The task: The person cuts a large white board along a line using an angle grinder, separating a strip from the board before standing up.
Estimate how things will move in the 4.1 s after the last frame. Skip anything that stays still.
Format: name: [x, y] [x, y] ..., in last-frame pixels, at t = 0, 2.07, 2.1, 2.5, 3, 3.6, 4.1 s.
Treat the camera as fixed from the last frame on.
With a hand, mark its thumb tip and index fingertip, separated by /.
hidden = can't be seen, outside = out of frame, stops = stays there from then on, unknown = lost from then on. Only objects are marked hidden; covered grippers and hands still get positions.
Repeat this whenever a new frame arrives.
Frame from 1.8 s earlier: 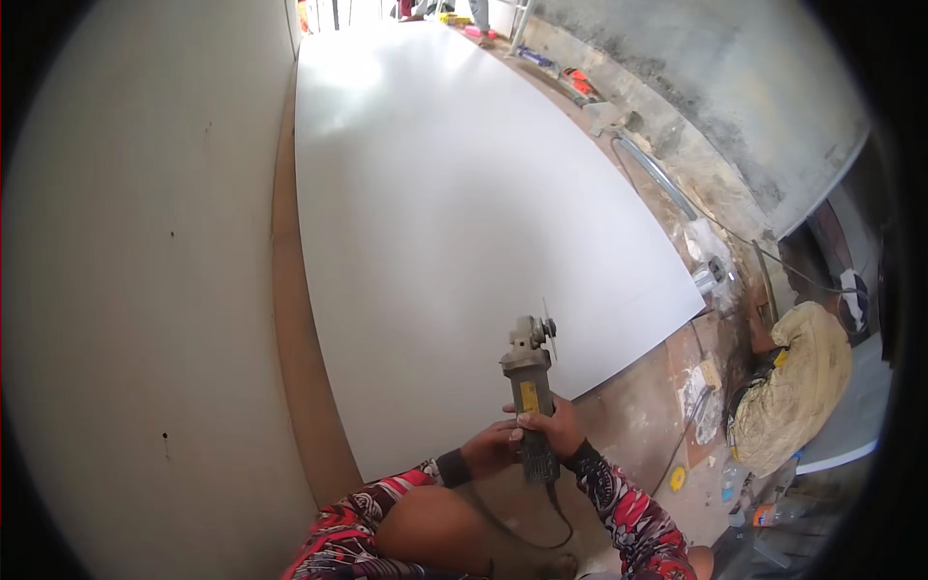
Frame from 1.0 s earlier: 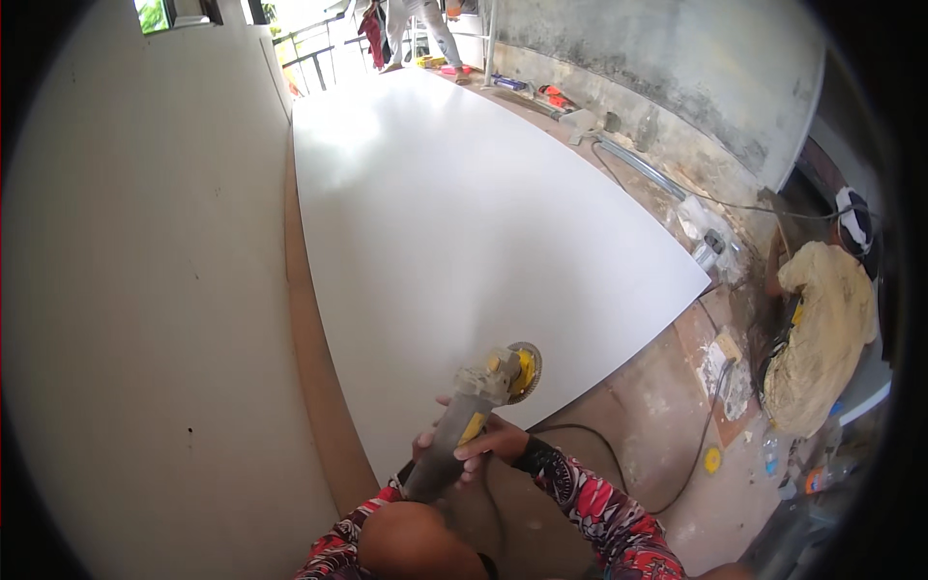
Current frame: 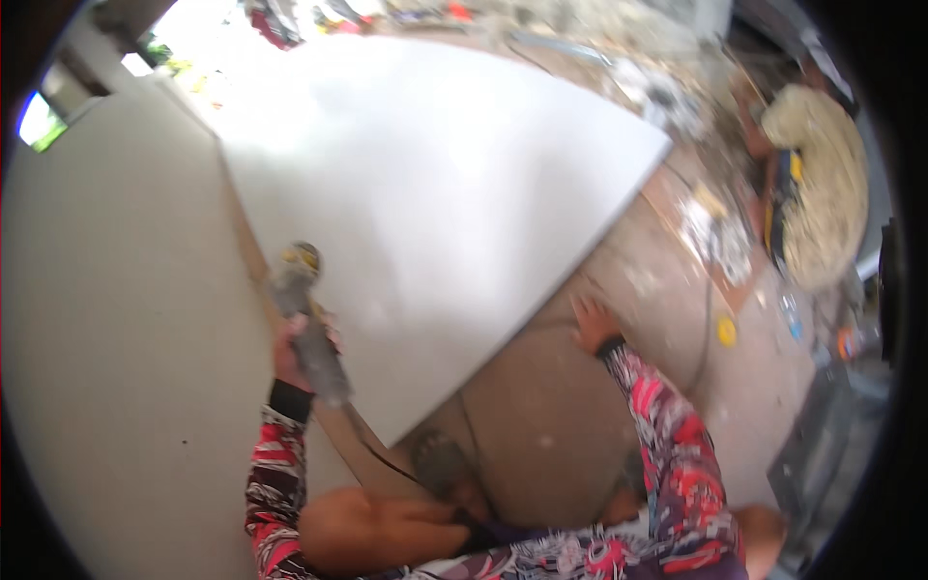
gray and yellow angle grinder: [309, 328] [364, 387] [362, 388] [344, 397] [335, 412] [326, 435] [334, 439]
left hand: [297, 312]/[320, 309] [374, 424]/[356, 400] [372, 424]/[352, 402] [347, 427]/[323, 408] [337, 443]/[314, 423] [319, 462]/[301, 439] [333, 470]/[308, 442]
right hand: [571, 332]/[573, 301] [365, 384]/[354, 394] [363, 382]/[353, 393] [351, 381]/[339, 408] [343, 396]/[332, 428] [316, 434]/[311, 439] [324, 438]/[317, 449]

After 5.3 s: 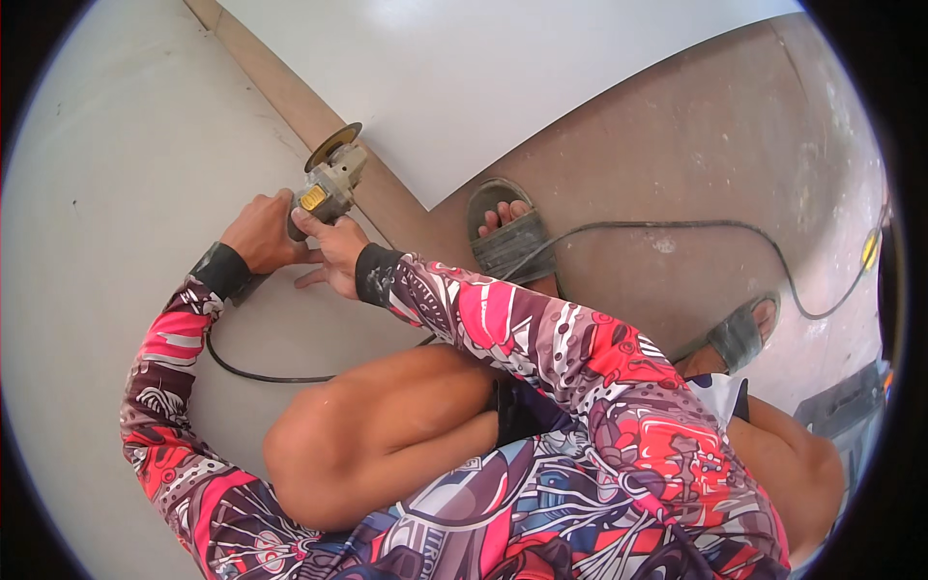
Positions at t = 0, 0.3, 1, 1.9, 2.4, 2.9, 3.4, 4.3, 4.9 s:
left hand: [319, 251]/[283, 217] [317, 249]/[287, 214] [311, 251]/[280, 222] [310, 251]/[279, 218] [302, 253]/[272, 221] [303, 249]/[274, 220] [308, 237]/[282, 211] stops

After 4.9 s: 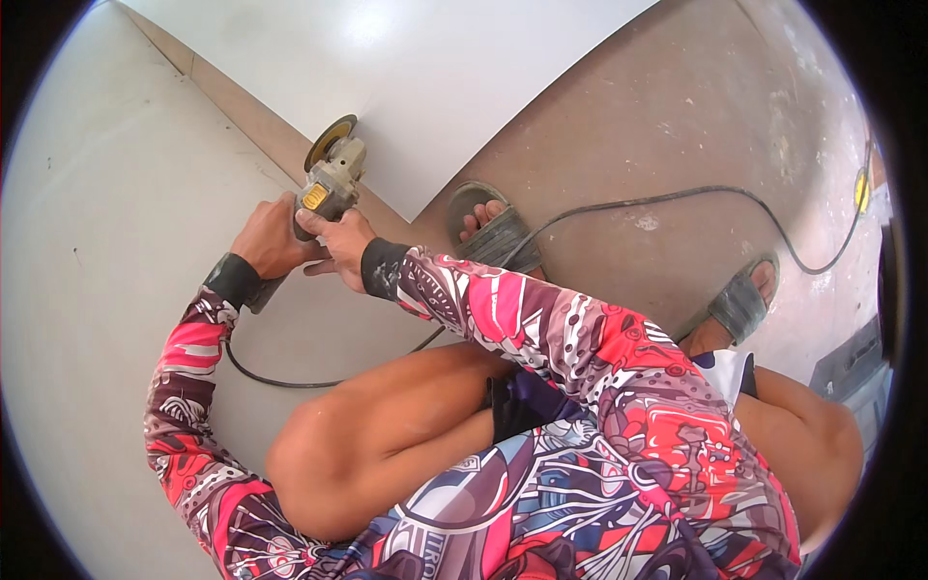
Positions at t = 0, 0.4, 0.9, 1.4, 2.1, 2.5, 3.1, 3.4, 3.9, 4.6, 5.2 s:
gray and yellow angle grinder: [318, 200] [319, 198] [321, 197] [323, 197] [323, 194] [324, 192] [325, 189] [325, 191] [328, 188] [327, 183] [314, 182]
left hand: [320, 244]/[292, 224] [322, 240]/[297, 221] [324, 239]/[303, 217] [326, 236]/[304, 217] [330, 236]/[311, 215] [332, 233]/[311, 215] [332, 226]/[312, 207] [333, 230]/[307, 214] [337, 225]/[307, 211] [334, 221]/[304, 208] [320, 220]/[293, 205]
right hand: [301, 212]/[305, 217] [301, 211]/[308, 215] [304, 209]/[311, 214] [306, 207]/[312, 215] [306, 205]/[312, 213] [308, 205]/[315, 211] [310, 201]/[319, 205] [309, 202]/[321, 206] [309, 203]/[326, 205] [309, 198]/[326, 201] [297, 196]/[311, 199]

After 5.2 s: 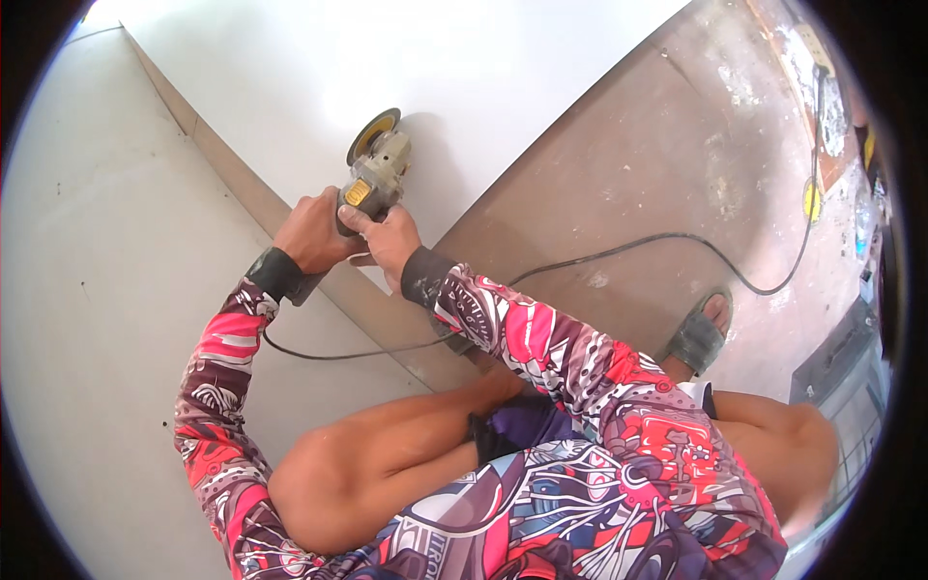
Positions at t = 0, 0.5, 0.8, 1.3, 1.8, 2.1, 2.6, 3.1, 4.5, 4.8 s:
gray and yellow angle grinder: [361, 196] [374, 199] [399, 184] [395, 177] [398, 172] [401, 170] [406, 164] [412, 155] [413, 144] [415, 145]
left hand: [363, 235]/[336, 214] [378, 242]/[348, 215] [400, 217]/[369, 197] [399, 218]/[367, 196] [403, 214]/[371, 192] [405, 212]/[373, 191] [412, 210]/[377, 187] [418, 201]/[381, 179] [421, 191]/[386, 170] [421, 191]/[388, 171]
right hand: [345, 207]/[354, 211] [353, 209]/[366, 211] [381, 193]/[387, 195] [377, 192]/[392, 192] [378, 186]/[391, 184] [384, 181]/[393, 185] [387, 177]/[397, 181] [395, 169]/[401, 170] [394, 161]/[403, 159] [396, 163]/[404, 160]

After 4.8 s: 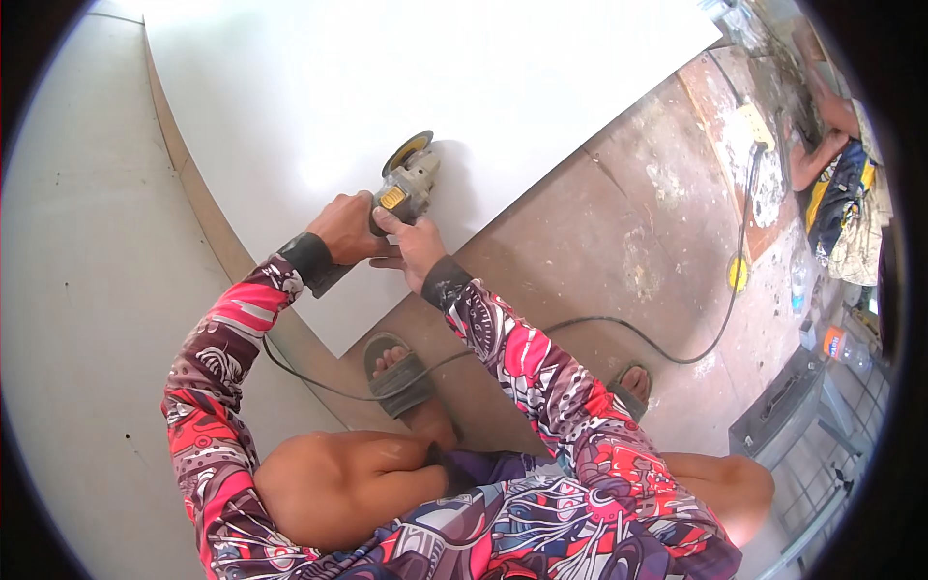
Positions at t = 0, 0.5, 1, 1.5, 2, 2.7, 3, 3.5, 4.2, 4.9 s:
gray and yellow angle grinder: [394, 202] [400, 194] [400, 194] [420, 178] [323, 126] [387, 223] [386, 221] [379, 220] [382, 215] [387, 204]
left hand: [392, 242]/[361, 222] [399, 237]/[367, 211] [401, 240]/[370, 217] [418, 225]/[392, 199] [330, 172]/[317, 143] [395, 252]/[378, 222] [392, 245]/[377, 219] [386, 246]/[373, 219] [389, 240]/[374, 215] [395, 233]/[377, 207]
right hand: [379, 211]/[378, 215] [384, 203]/[385, 207] [385, 202]/[389, 205] [401, 187]/[408, 186] [569, 212]/[587, 190] [389, 232]/[390, 227] [390, 220]/[390, 218] [385, 218]/[385, 217] [389, 212]/[384, 212] [393, 202]/[387, 202]

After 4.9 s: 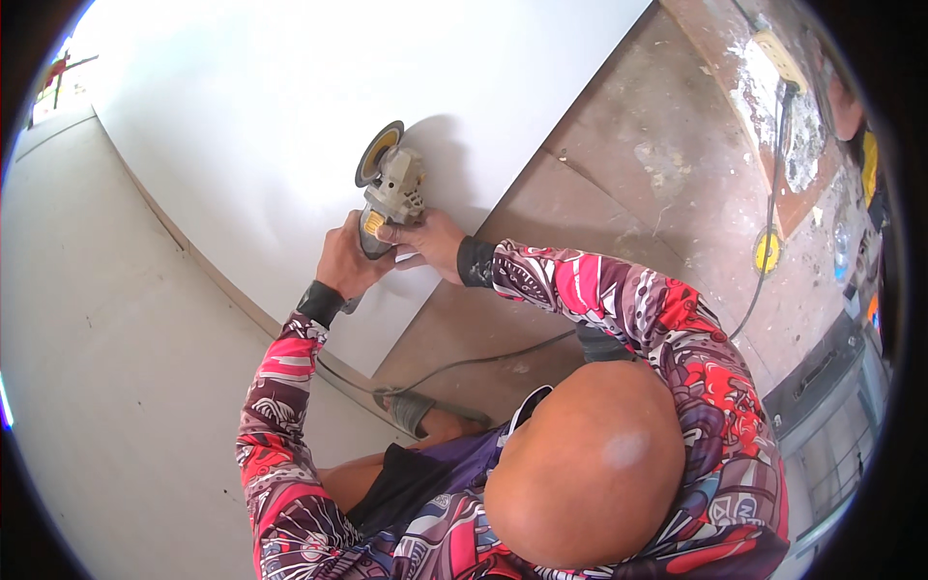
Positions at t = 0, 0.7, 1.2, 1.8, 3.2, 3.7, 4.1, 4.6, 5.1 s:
gray and yellow angle grinder: [378, 226] [367, 220] [364, 210] [360, 205] [359, 192] [360, 191] [359, 199] [368, 197] [370, 190]
left hand: [393, 251]/[372, 229] [381, 246]/[363, 222] [378, 238]/[356, 216] [376, 234]/[355, 214] [377, 222]/[353, 207] [381, 223]/[355, 206] [376, 229]/[352, 209] [385, 230]/[361, 208] [389, 225]/[365, 206]
right hand: [378, 232]/[381, 221] [366, 226]/[371, 215] [361, 219]/[369, 203] [358, 213]/[364, 201] [359, 199]/[364, 190] [359, 204]/[368, 195] [357, 205]/[368, 198] [367, 206]/[377, 199] [369, 200]/[378, 194]

